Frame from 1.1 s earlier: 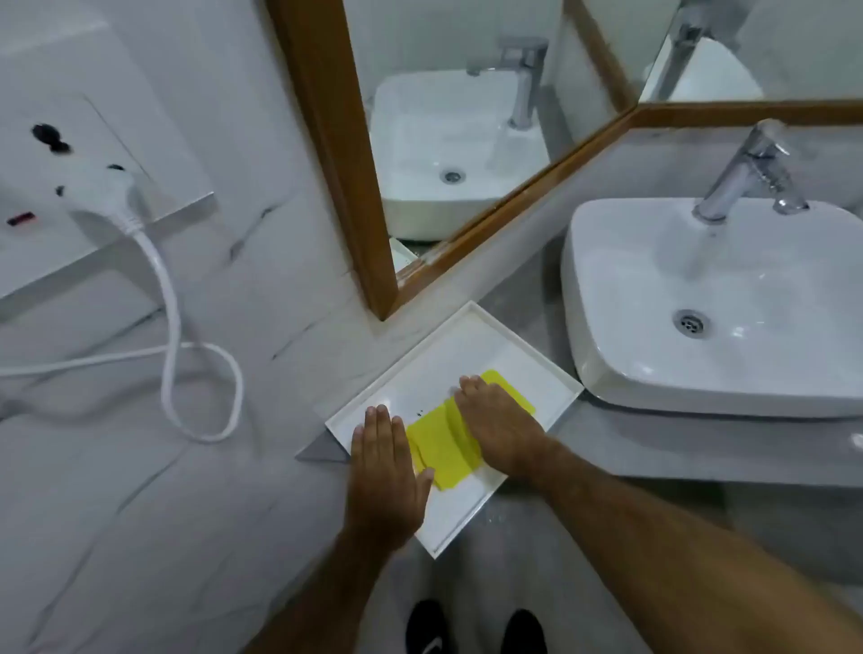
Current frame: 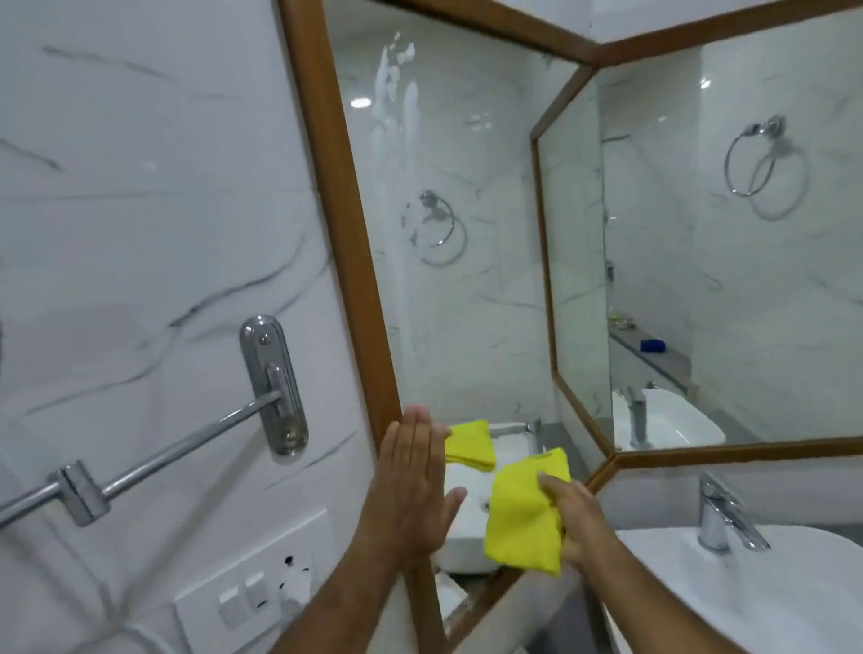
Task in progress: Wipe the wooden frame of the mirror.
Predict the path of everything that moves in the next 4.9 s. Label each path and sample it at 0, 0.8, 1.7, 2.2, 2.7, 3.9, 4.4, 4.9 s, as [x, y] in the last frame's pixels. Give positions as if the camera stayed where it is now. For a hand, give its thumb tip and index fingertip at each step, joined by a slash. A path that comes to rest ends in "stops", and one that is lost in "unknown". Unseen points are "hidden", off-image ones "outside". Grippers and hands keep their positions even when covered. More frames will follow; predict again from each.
yellow cloth: [527, 512] [436, 73] [417, 236] [424, 270] [429, 311] [461, 480] [471, 537] [465, 530]
left hand: [464, 493]/[436, 432] [318, 114]/[298, 10] [361, 245]/[319, 87] [391, 345]/[349, 205] [394, 365]/[360, 252] [431, 520]/[377, 398] [437, 572]/[385, 441] [439, 580]/[382, 468]
right hand: [533, 485]/[531, 487] [394, 62]/[416, 19] [385, 256]/[381, 200] [394, 299]/[386, 242] [415, 323]/[392, 284] [463, 485]/[424, 459] [452, 544]/[441, 510] [457, 528]/[451, 518]

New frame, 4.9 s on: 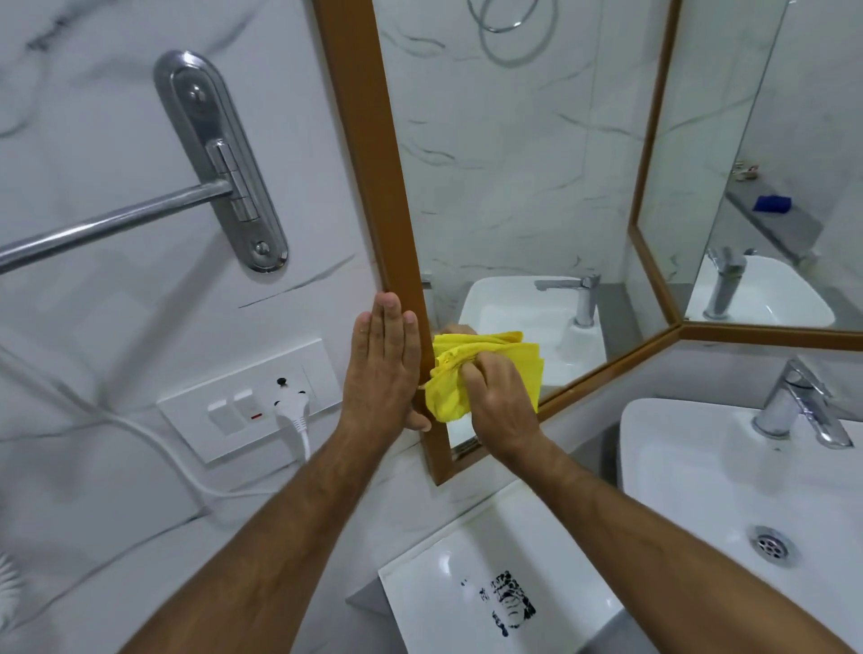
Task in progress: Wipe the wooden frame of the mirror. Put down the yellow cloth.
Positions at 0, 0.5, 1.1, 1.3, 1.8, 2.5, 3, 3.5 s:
yellow cloth: [483, 378] [494, 446] [497, 449] [517, 480] [464, 171] [471, 333] [481, 434] [498, 489]
left hand: [447, 420]/[389, 301] [447, 428]/[392, 309] [436, 440]/[396, 311] [411, 444]/[392, 317] [407, 293]/[376, 52] [419, 339]/[381, 200] [415, 422]/[412, 368] outside/[412, 589]
right hand: [476, 374]/[469, 363] [469, 455]/[472, 456] [464, 455]/[462, 451] [493, 455]/[480, 443] [437, 213]/[437, 117] [463, 347]/[443, 306] [485, 444]/[457, 415] [518, 510]/[484, 477]

